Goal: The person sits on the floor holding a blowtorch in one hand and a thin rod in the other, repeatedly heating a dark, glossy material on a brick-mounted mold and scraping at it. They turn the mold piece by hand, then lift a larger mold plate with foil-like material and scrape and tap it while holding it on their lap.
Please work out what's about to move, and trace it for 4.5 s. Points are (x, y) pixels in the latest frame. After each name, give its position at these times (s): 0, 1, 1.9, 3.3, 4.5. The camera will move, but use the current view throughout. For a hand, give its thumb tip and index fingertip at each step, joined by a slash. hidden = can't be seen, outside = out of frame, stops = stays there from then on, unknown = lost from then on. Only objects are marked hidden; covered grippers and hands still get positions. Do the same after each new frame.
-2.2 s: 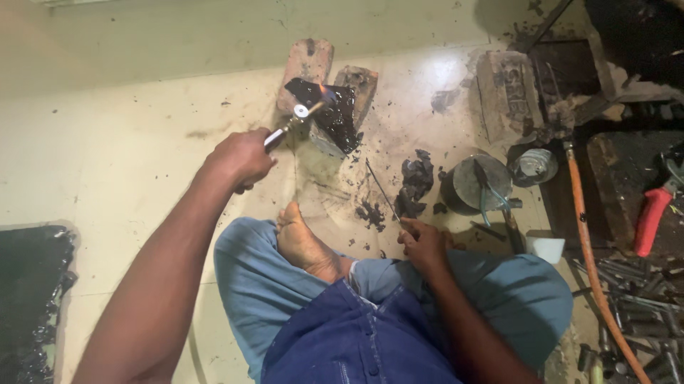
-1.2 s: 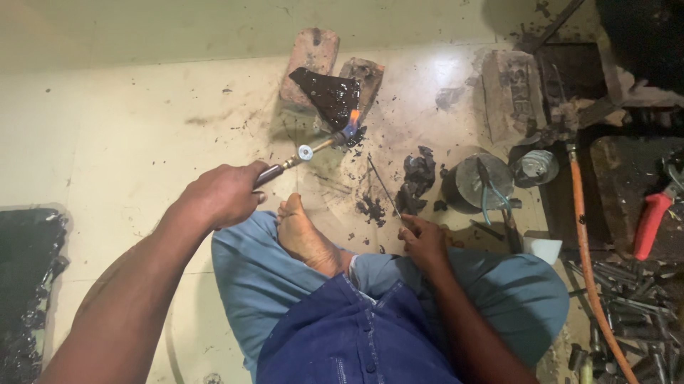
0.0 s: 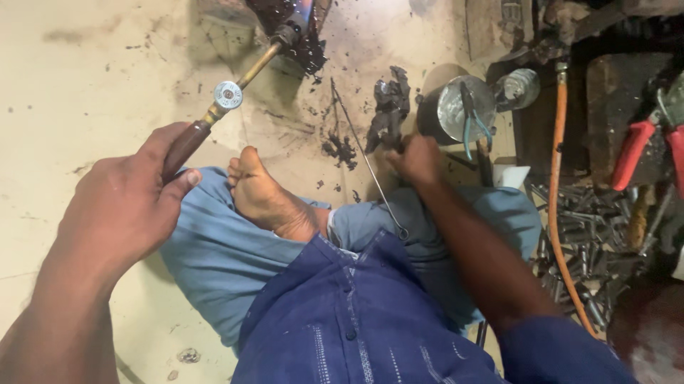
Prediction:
brass blowtorch with dark handle: (223, 106) (206, 114) (225, 122) (232, 128) (220, 32)
left hand: (196, 173)/(183, 124) (185, 188)/(166, 140) (196, 196)/(182, 145) (205, 200)/(183, 151) (207, 100)/(194, 83)
right hand: (390, 154)/(408, 150) (394, 124)/(394, 99) (398, 112)/(389, 98) (388, 126)/(372, 111) (378, 126)/(381, 123)

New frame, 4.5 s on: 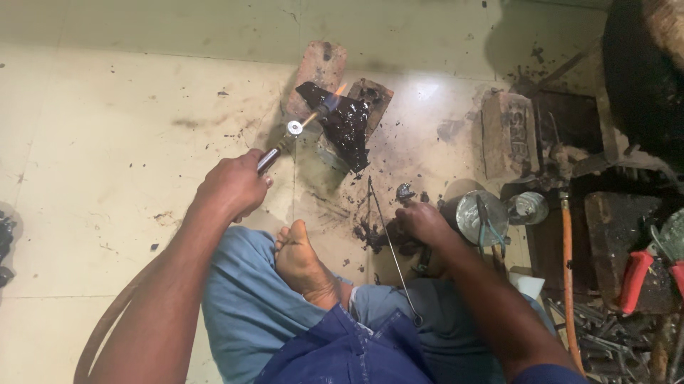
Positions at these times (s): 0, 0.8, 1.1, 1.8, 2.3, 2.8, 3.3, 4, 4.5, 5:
brass blowtorch with dark handle: (291, 134) (295, 144) (230, 109) (192, 128) (185, 126) (235, 144) (292, 141) (266, 127) (256, 130) (252, 133)
thin metal rod: (392, 252) (392, 252) (392, 252) (392, 252) (392, 252) (392, 252) (390, 232) (390, 216) (344, 165) (353, 165)
small lump of black pitch: hidden (428, 211) (414, 159) (362, 108) (352, 96) hidden hidden hidden hidden hidden
left hand: (268, 180)/(261, 166) (265, 187)/(262, 165) (218, 166)/(207, 147) (183, 182)/(176, 169) (179, 181)/(173, 171) (218, 193)/(210, 166) (267, 186)/(258, 171) (243, 171)/(234, 157) (233, 178)/(227, 163) (230, 179)/(222, 164)
right hand: (402, 223)/(405, 221) (421, 214)/(423, 201) (407, 169)/(410, 157) (366, 114)/(352, 105) (348, 106)/(349, 90) (380, 110)/(374, 103) (399, 274)/(405, 248) (392, 252)/(392, 234) (350, 188)/(347, 176) (357, 183)/(357, 173)

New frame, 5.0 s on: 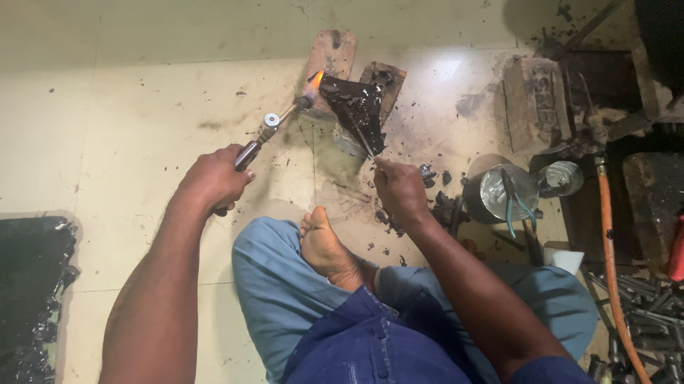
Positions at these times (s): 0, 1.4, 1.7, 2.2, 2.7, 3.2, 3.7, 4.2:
brass blowtorch with dark handle: (270, 127) (289, 126) (296, 134) (306, 130) (280, 120) (291, 130) (275, 126) (282, 130)
left hand: (254, 173)/(246, 160) (267, 175)/(265, 160) (272, 178)/(270, 161) (280, 173)/(278, 158) (262, 166)/(255, 150) (266, 177)/(263, 158) (256, 173)/(250, 157) (260, 176)/(256, 159)
right hand: (377, 168)/(376, 157) (379, 176)/(380, 166) (378, 179)/(379, 168) (378, 184)/(378, 174) (369, 173)/(370, 160) (366, 175)/(368, 164) (362, 175)/(364, 162) (359, 175)/(361, 163)

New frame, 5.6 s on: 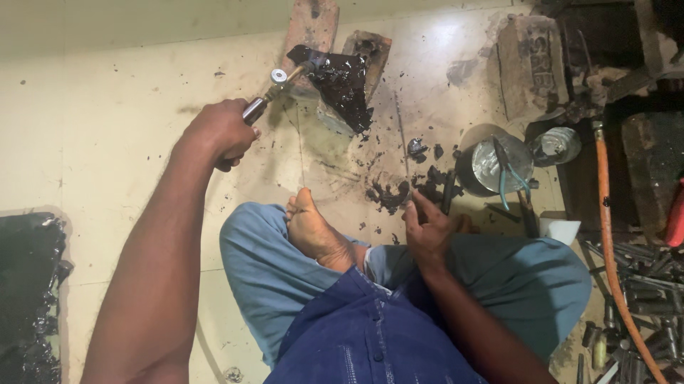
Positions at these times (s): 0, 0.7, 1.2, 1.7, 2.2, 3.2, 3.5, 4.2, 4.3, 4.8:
brass blowtorch with dark handle: (277, 86) (291, 89) (288, 90) (297, 89) (281, 91) (278, 81) (287, 85) (291, 87) (291, 88) (274, 72)
left hand: (257, 131)/(250, 123) (264, 132)/(256, 130) (260, 132)/(252, 127) (269, 130)/(258, 129) (255, 134)/(244, 130) (256, 122)/(243, 119) (260, 126)/(248, 124) (263, 129)/(252, 126) (263, 129)/(252, 126) (251, 116)/(240, 115)

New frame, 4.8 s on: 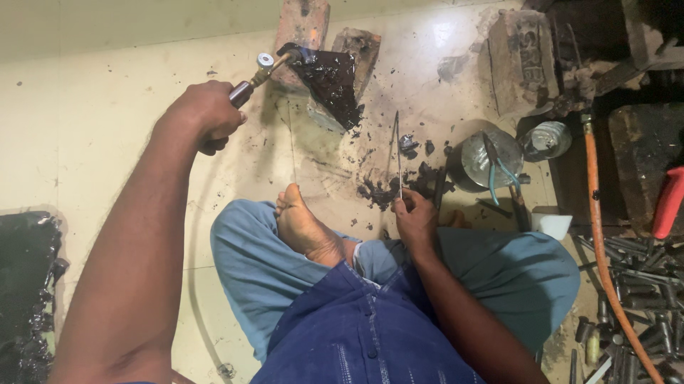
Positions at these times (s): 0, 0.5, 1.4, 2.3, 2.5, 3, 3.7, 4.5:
brass blowtorch with dark handle: (264, 70) (263, 70) (274, 86) (279, 94) (259, 90) (257, 113) (258, 121) (255, 125)
thin metal rod: (400, 171) (398, 171) (397, 171) (397, 170) (401, 170) (358, 168) (363, 166) (363, 163)
left hand: (242, 114)/(232, 114) (240, 113)/(230, 113) (248, 128)/(237, 125) (248, 136)/(238, 133) (236, 136)/(225, 131) (227, 162)/(224, 150) (230, 168)/(228, 154) (226, 176)/(227, 153)
right hand: (397, 199)/(400, 191) (397, 199)/(400, 190) (396, 200)/(400, 191) (396, 200)/(399, 192) (402, 195)/(405, 186) (374, 209)/(375, 194) (381, 202)/(379, 190) (381, 193)/(379, 183)

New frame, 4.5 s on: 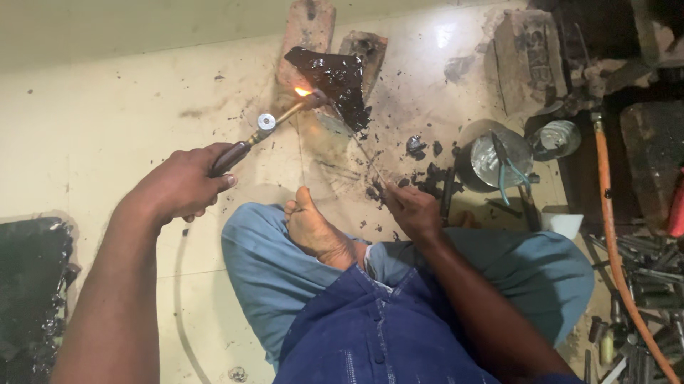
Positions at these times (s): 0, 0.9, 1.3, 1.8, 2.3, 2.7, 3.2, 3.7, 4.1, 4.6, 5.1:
brass blowtorch with dark handle: (264, 129) (245, 115) (259, 125) (235, 106) (275, 120) (243, 99) (253, 106) (277, 108) (273, 81) (266, 77) (288, 97)
thin metal rod: (370, 164) (363, 155) (374, 146) (362, 153) (377, 145) (359, 148) (360, 146) (373, 144) (378, 145) (370, 146) (372, 144)
left hand: (237, 179)/(236, 157) (223, 171)/(220, 144) (234, 178)/(233, 153) (219, 164)/(213, 140) (248, 170)/(249, 151) (227, 157)/(219, 140) (234, 162)/(229, 142) (253, 157)/(247, 151) (254, 122)/(245, 123) (248, 119)/(238, 117) (257, 140)/(254, 137)
right hand: (388, 194)/(387, 184) (381, 187)/(378, 176) (391, 178)/(390, 170) (378, 182)/(376, 173) (393, 180)/(392, 169) (377, 181)/(377, 172) (380, 180)/(377, 168) (390, 175)/(388, 162) (390, 181)/(391, 167) (383, 182)/(385, 168) (384, 177)/(386, 165)

